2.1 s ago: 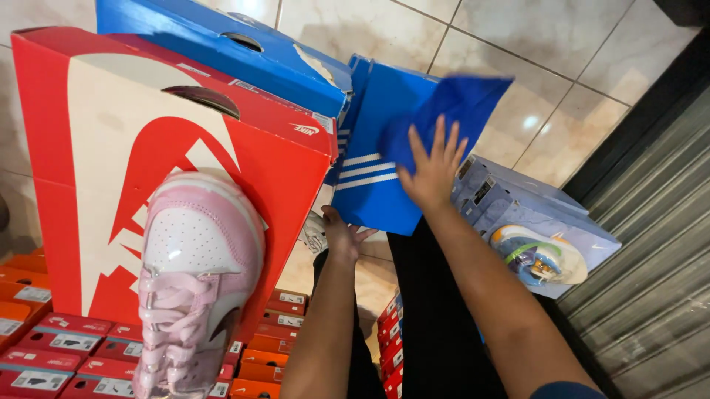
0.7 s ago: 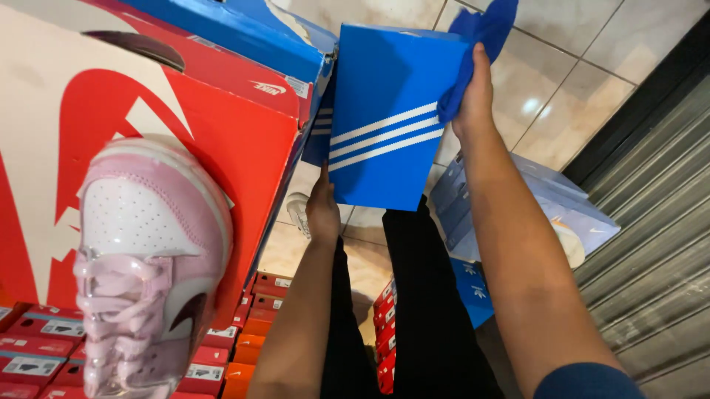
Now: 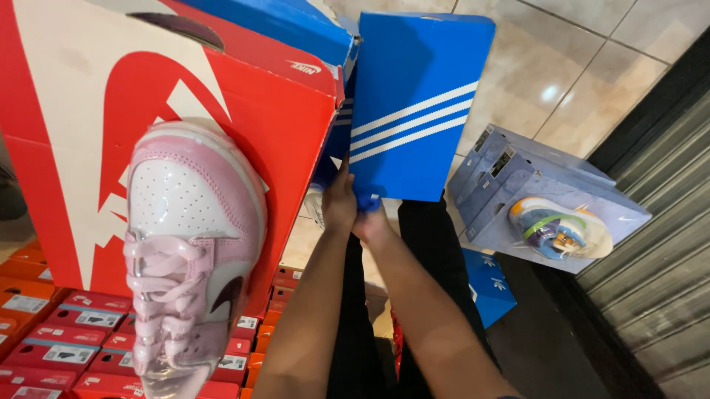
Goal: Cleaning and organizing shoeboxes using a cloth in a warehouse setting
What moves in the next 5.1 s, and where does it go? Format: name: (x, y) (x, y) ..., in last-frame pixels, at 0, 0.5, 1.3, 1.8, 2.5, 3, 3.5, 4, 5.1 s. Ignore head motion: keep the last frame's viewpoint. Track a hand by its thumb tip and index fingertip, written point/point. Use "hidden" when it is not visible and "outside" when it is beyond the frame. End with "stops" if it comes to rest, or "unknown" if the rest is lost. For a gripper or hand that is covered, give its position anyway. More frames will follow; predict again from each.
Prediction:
blue cleaning cloth: (364, 199) (430, 132) (437, 26) (402, 151) (433, 176) (413, 146) (427, 203) (559, 136) (574, 153)
blue Adidas shoebox: (415, 107) (409, 114) (414, 127) (435, 100) (411, 102) (422, 106) (451, 116) (480, 145) (475, 120)
left hand: (350, 176)/(348, 156) (349, 179)/(347, 159) (350, 189)/(347, 184) (429, 190)/(418, 151) (424, 172)/(402, 172) (394, 137)/(374, 137) (409, 184)/(403, 193) (532, 115)/(547, 83) (580, 176)/(583, 158)
right hand: (373, 193)/(366, 195) (420, 145)/(449, 111) (430, 53)/(433, 17) (465, 136)/(511, 114) (455, 137)/(459, 127) (443, 130)/(452, 114) (511, 151)/(508, 130) (527, 235)/(591, 187) (528, 223)/(567, 173)

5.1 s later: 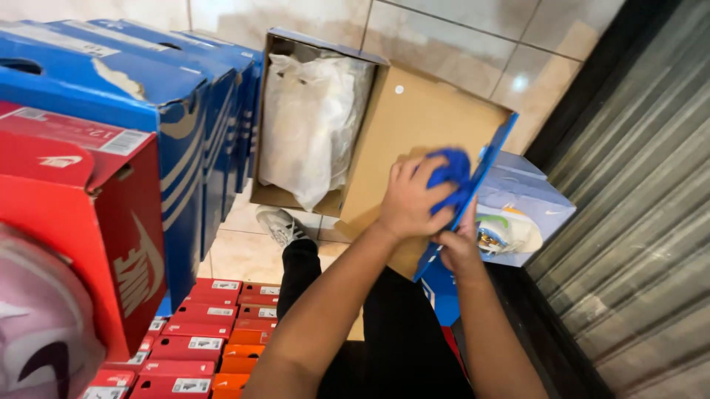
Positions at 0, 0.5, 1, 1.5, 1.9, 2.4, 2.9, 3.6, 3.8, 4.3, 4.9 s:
blue cleaning cloth: (449, 181) (449, 176) (439, 162) (456, 143) (407, 147) (407, 227) (303, 260) (295, 244) (313, 269) (306, 164) (332, 323)
blue Adidas shoebox: (372, 144) (369, 146) (375, 148) (373, 144) (383, 141) (384, 140) (319, 167) (291, 158) (305, 170) (318, 171) (366, 286)
left hand: (456, 204)/(458, 185) (450, 202)/(456, 181) (435, 181)/(435, 161) (459, 182)/(462, 153) (409, 178)/(406, 157) (404, 254)/(409, 235) (311, 273)/(303, 260) (275, 224)/(285, 216) (300, 245)/(307, 248) (306, 133)/(273, 107) (333, 291)/(317, 256)
right hand: (436, 241)/(471, 187) (443, 237)/(477, 184) (447, 237)/(489, 182) (447, 236)/(486, 182) (448, 237)/(494, 180) (448, 241)/(495, 184) (336, 253)/(385, 196) (335, 112)/(349, 79) (335, 162)/(369, 124) (359, 231)/(356, 220) (395, 299)/(377, 287)

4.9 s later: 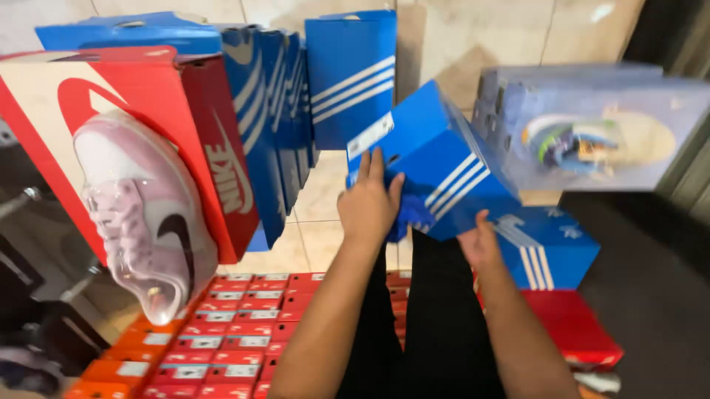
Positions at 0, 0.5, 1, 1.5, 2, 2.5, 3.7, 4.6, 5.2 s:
blue cleaning cloth: (408, 215) (450, 275) (483, 283) (510, 265) (477, 257) (468, 266) (297, 103) (290, 42) (290, 109)
blue Adidas shoebox: (430, 168) (533, 243) (587, 248) (599, 260) (582, 248) (612, 274) hidden hidden hidden
blue Adidas shoebox: (352, 80) (352, 80) (352, 80) (352, 80) (352, 80) (352, 80) (317, 68) (328, 90) (324, 77)
left hand: (397, 181)/(372, 155) (456, 253)/(436, 244) (505, 264)/(490, 257) (533, 246)/(509, 219) (496, 238)/(476, 223) (461, 244)/(459, 235) (320, 155)/(316, 157) (300, 139)/(304, 141) (304, 140)/(309, 146)
right hand: (486, 203)/(463, 202) (557, 261)/(561, 251) (601, 245)/(618, 235) (568, 250)/(596, 264) (569, 248)/(602, 257) (504, 260)/(510, 241) (308, 139)/(288, 121) (287, 98)/(287, 79) (293, 139)/(292, 120)

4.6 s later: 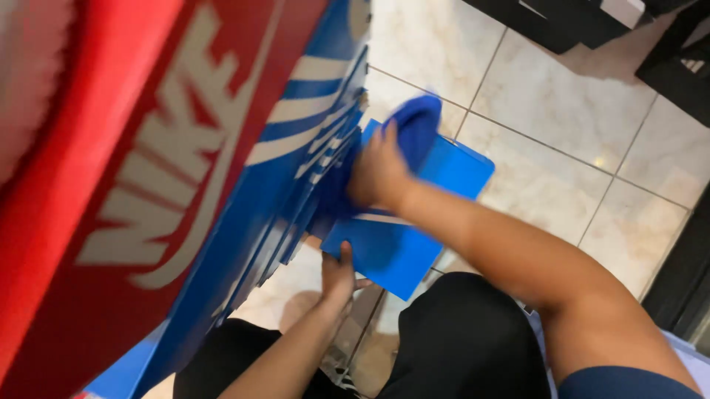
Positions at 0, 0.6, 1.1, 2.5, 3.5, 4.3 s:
blue cleaning cloth: (397, 142) (345, 196) (351, 174) (407, 170) (470, 140) (421, 210)
blue Adidas shoebox: (408, 211) (407, 193) (405, 192) (410, 191) (397, 166) (405, 138)
left hand: (346, 239)/(342, 240) (344, 241)/(338, 246) (344, 247)/(326, 244) (349, 226)/(310, 217) (398, 196)/(379, 157) (397, 176)/(380, 136)
right hand: (355, 186)/(366, 169) (328, 229)/(334, 207) (361, 204)/(351, 187) (394, 213)/(374, 173) (489, 152)/(480, 149) (426, 215)/(425, 209)

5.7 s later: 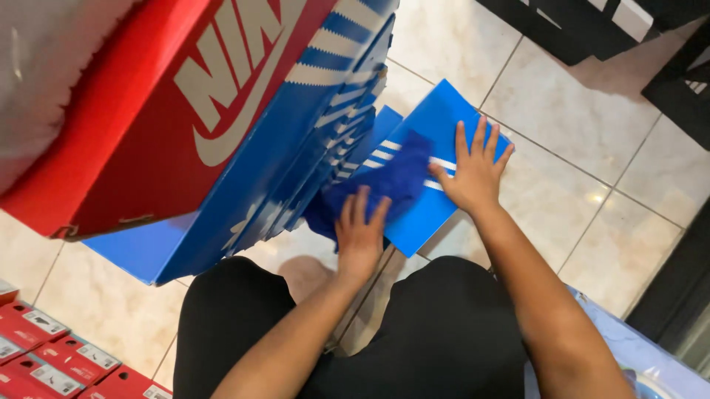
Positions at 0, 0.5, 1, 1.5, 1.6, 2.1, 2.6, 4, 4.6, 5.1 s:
blue cleaning cloth: (375, 191) (357, 223) (369, 257) (403, 201) (448, 205) (494, 192) (492, 145) (456, 171) (443, 197) (483, 160)
blue Adidas shoebox: (427, 166) (416, 167) (409, 168) (459, 170) (471, 177) (501, 184) (482, 168) (489, 170) (478, 166) (476, 169)
left hand: (378, 228)/(385, 202) (361, 212)/(361, 213) (356, 199)/(353, 215) (398, 227)/(411, 227) (463, 236)/(471, 218) (537, 213)/(550, 203) (563, 199)/(561, 179) (477, 222)/(491, 207) (440, 258)/(448, 262) (529, 213)/(543, 187)
right hand: (431, 161)/(461, 124) (417, 167)/(451, 129) (426, 151)/(459, 117) (566, 119)/(545, 97) (605, 122)/(567, 111) (614, 137)/(624, 134) (643, 148)/(609, 125) (648, 132)/(619, 109) (626, 127)/(594, 103) (629, 130)/(599, 108)

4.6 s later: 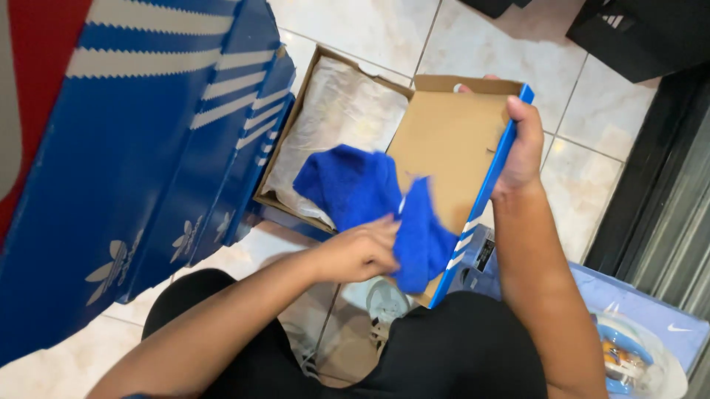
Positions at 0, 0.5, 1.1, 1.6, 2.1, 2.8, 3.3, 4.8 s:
blue cleaning cloth: (377, 208) (403, 161) (242, 375) (258, 271) (324, 187) (347, 215) outside outside
blue Adidas shoebox: (394, 172) (397, 172) (317, 187) (330, 191) (332, 176) (385, 195) outside outside
left hand: (392, 270)/(400, 273) (461, 202)/(467, 171) (294, 365)/(279, 380) (308, 275)/(313, 229) (331, 135)/(312, 96) (350, 158)/(319, 146) outside/(281, 393) outside
right hand: (513, 98)/(482, 79) (520, 99)/(491, 82) (310, 125)/(326, 89) (321, 154)/(327, 104) (398, 239)/(418, 208) (434, 243)/(425, 232) outside outside

